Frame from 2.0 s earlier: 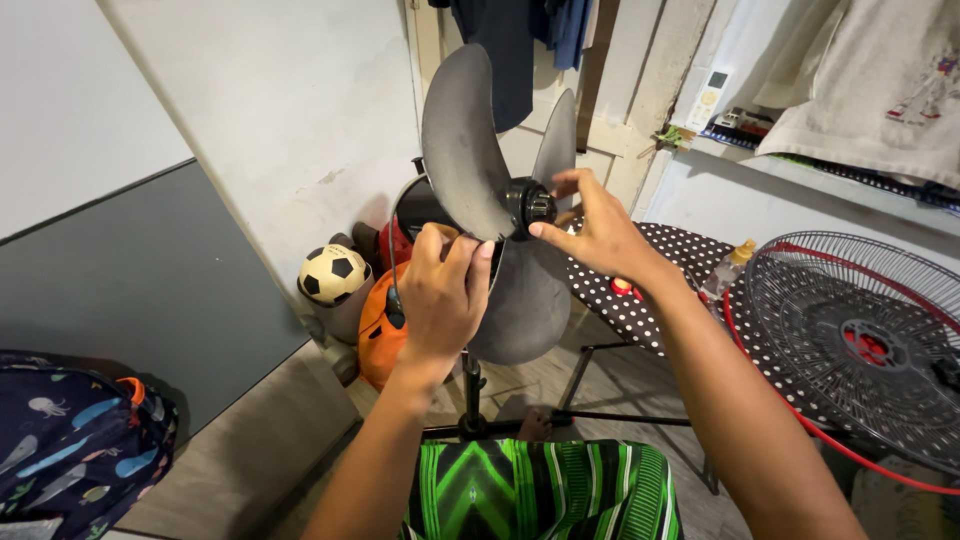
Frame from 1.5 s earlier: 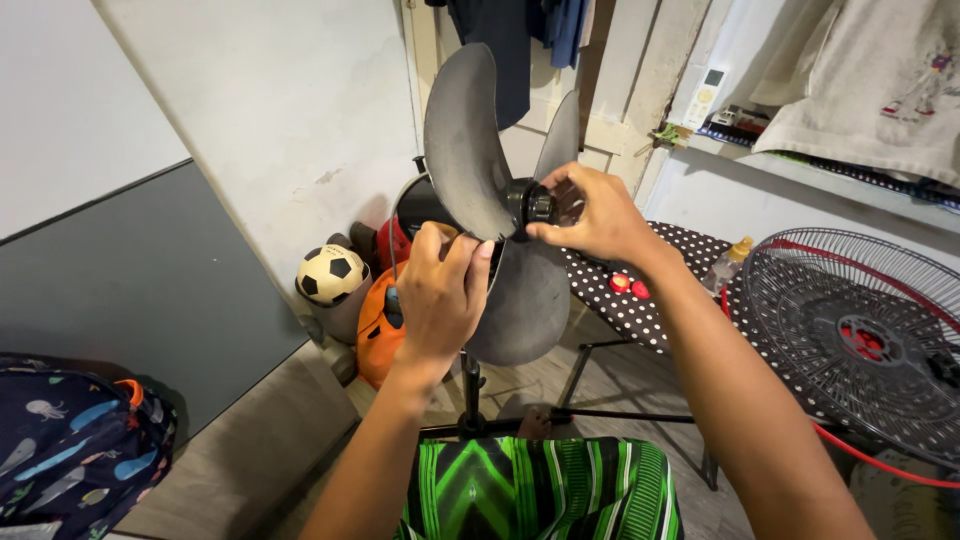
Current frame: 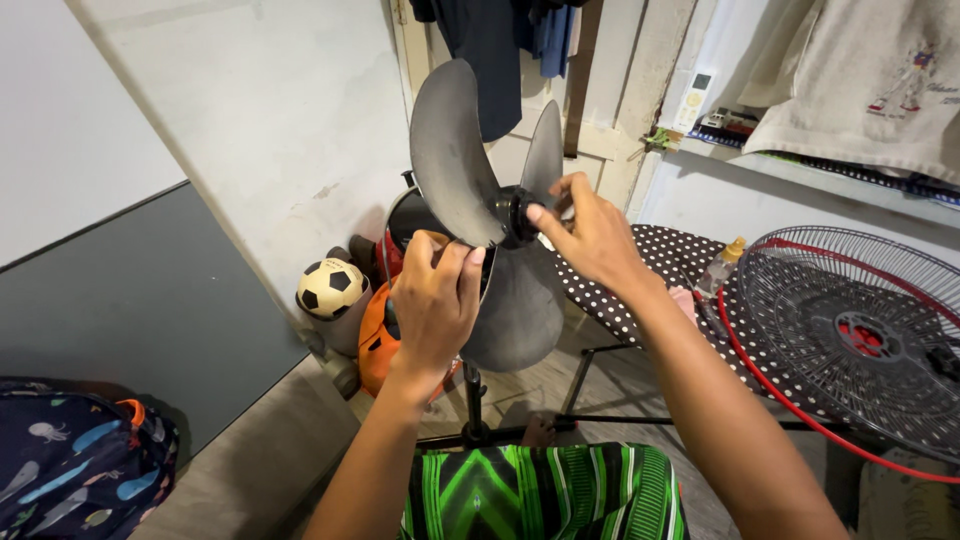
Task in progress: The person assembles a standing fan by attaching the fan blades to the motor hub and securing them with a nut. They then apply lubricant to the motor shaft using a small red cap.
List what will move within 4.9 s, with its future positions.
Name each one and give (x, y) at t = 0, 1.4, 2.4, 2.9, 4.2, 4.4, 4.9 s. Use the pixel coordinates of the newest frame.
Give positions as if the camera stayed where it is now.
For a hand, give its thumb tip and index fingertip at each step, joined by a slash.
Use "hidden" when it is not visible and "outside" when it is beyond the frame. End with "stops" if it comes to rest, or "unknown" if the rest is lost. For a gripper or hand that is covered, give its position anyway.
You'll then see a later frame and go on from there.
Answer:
gray three-blade fan propeller: (504, 218) (505, 217) (502, 219) (503, 222) (511, 218) (525, 212) (854, 241)
black blade nut: (531, 214) (534, 217) (533, 217) (533, 220) (541, 221) (552, 217) hidden
black fan motor with shaft: (413, 222) (413, 222) (413, 222) (413, 222) (429, 229) (438, 226) (449, 233)
left hand: (481, 250)/(469, 248) (482, 251)/(470, 251) (481, 250)/(469, 249) (481, 251)/(466, 249) (456, 227)/(446, 194) (463, 229)/(452, 188) (509, 232)/(499, 224)
right hand: (534, 216)/(554, 204) (540, 209)/(561, 204) (529, 237)/(532, 194) (522, 243)/(530, 190) (497, 255)/(512, 182) (516, 253)/(527, 183) (833, 272)/(859, 216)

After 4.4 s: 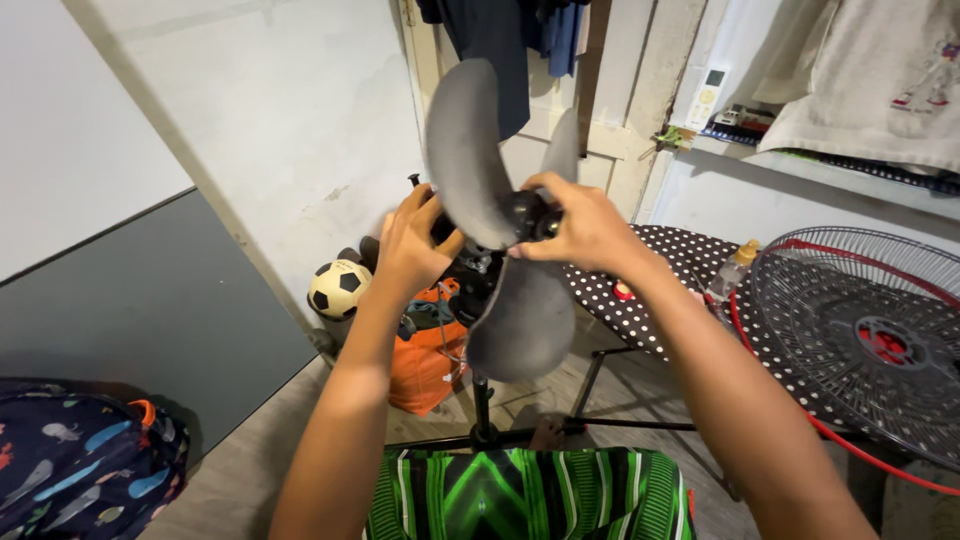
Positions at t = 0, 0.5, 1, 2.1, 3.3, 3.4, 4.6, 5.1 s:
gray three-blade fan propeller: (523, 216) (868, 243) (896, 341) (885, 336) stops
black blade nut: (550, 220) hidden hidden (840, 369) stops
small red grease container: (622, 289) (622, 289) (622, 289) (622, 289) (613, 296) (588, 291) (434, 157) (432, 157)
black fan motor with shaft: (439, 229) (447, 237) (432, 233) (432, 233) (432, 233) (432, 233) (460, 239) (462, 235)
left hand: (463, 232)/(453, 192) (507, 236)/(497, 228) (662, 337)/(641, 339) (520, 364)/(501, 359) (489, 396)/(487, 363) (489, 379)/(492, 352) (429, 160)/(436, 146) (429, 159)/(434, 148)
right hand: (516, 256)/(527, 186) (846, 275)/(875, 216) (880, 364)/(898, 315) (702, 322)/(732, 306) (604, 305)/(621, 293) (581, 306)/(597, 292) (514, 249)/(541, 250) (510, 253)/(540, 252)

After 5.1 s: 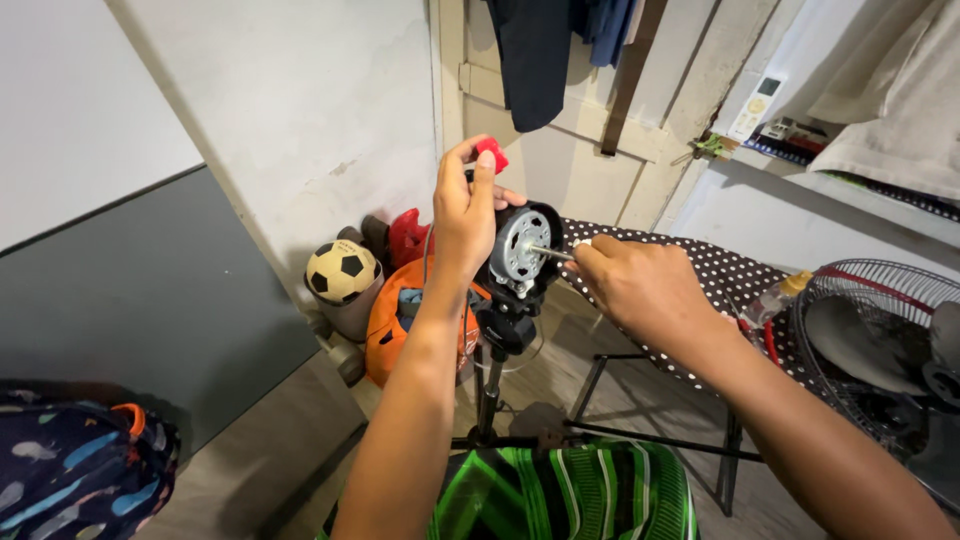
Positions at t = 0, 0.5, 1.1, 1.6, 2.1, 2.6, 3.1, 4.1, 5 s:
small red grease container: (490, 154) (497, 156) (499, 331) (534, 391) (558, 376) (568, 357) (608, 346) (666, 301) (647, 299)
black fan motor with shaft: (509, 241) (513, 245) (487, 236) stops
left hand: (485, 156)/(488, 142) (493, 158)/(493, 141) (473, 344)/(491, 296) (510, 375)/(543, 374) (549, 382)/(557, 353) (564, 379)/(561, 346) (602, 371)/(594, 337) (623, 358)/(598, 295) (542, 278)/(574, 277)
right hand: (568, 271)/(600, 272) (572, 274)/(602, 279) (563, 358)/(593, 313) (546, 428)/(548, 387) (561, 416)/(575, 382) (632, 394)/(599, 352) (606, 385)/(645, 327) (645, 308)/(692, 271) (575, 263)/(585, 219)

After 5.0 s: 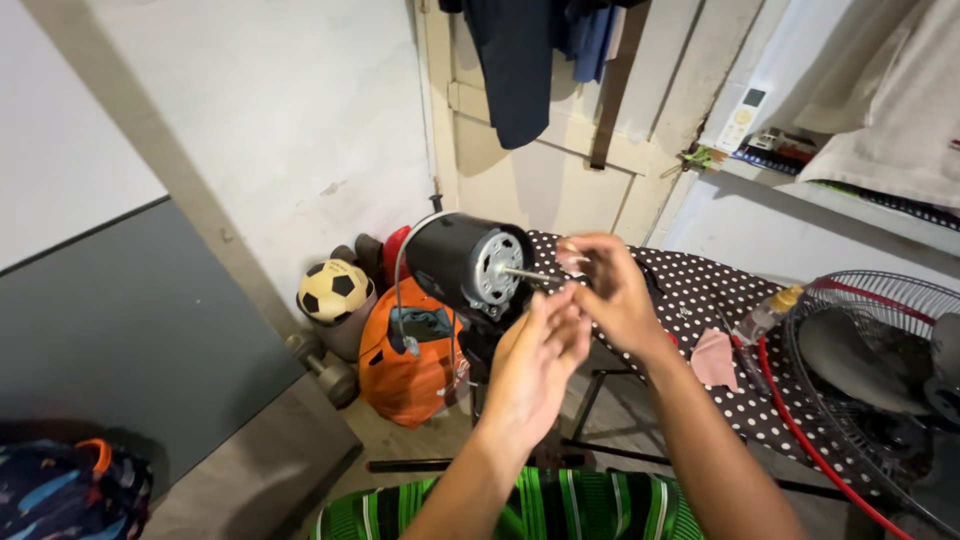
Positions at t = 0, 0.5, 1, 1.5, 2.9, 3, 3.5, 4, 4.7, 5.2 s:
black fan motor with shaft: (470, 262) (466, 267) (469, 262) (472, 250) (471, 241) stops
left hand: (532, 304)/(566, 302) (560, 287)/(580, 282) (538, 325)/(502, 312) (522, 294)/(499, 273) (521, 294)/(519, 292) (519, 294)/(518, 292) (520, 295)/(517, 293) (520, 294)/(517, 292) (526, 299)/(521, 287) (516, 292)/(524, 285)
right hand: (567, 287)/(576, 241) (522, 284)/(527, 255) (497, 295)/(527, 242) (484, 284)/(521, 245) (483, 288)/(498, 259) (483, 289)/(498, 262) (487, 294)/(499, 262) (495, 297)/(495, 260) (506, 287)/(500, 261) (495, 294)/(491, 261)

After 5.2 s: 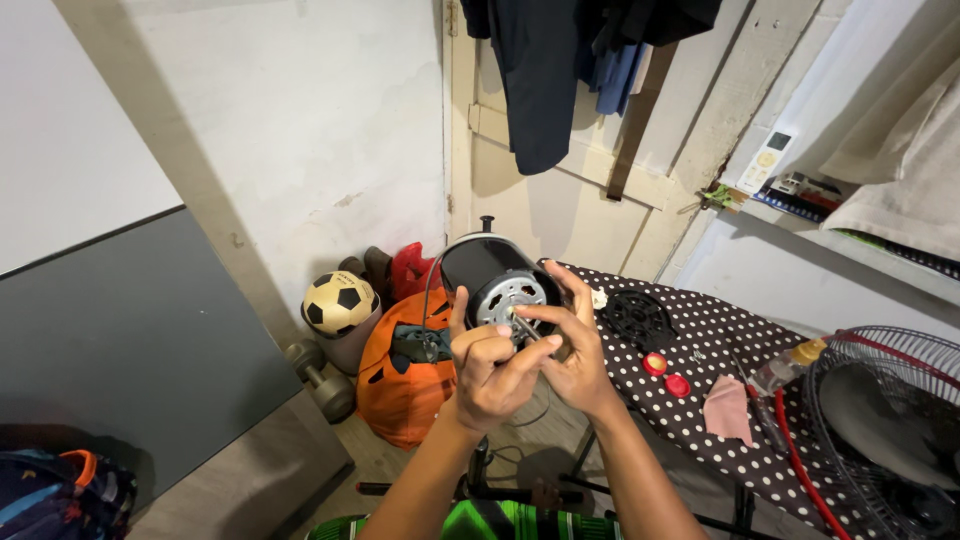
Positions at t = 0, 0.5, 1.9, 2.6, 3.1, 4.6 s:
right hand: (522, 346)/(519, 311) (523, 337)/(518, 307) (530, 338)/(521, 310) (529, 331)/(519, 304) (527, 335)/(519, 307) (542, 333)/(523, 306)

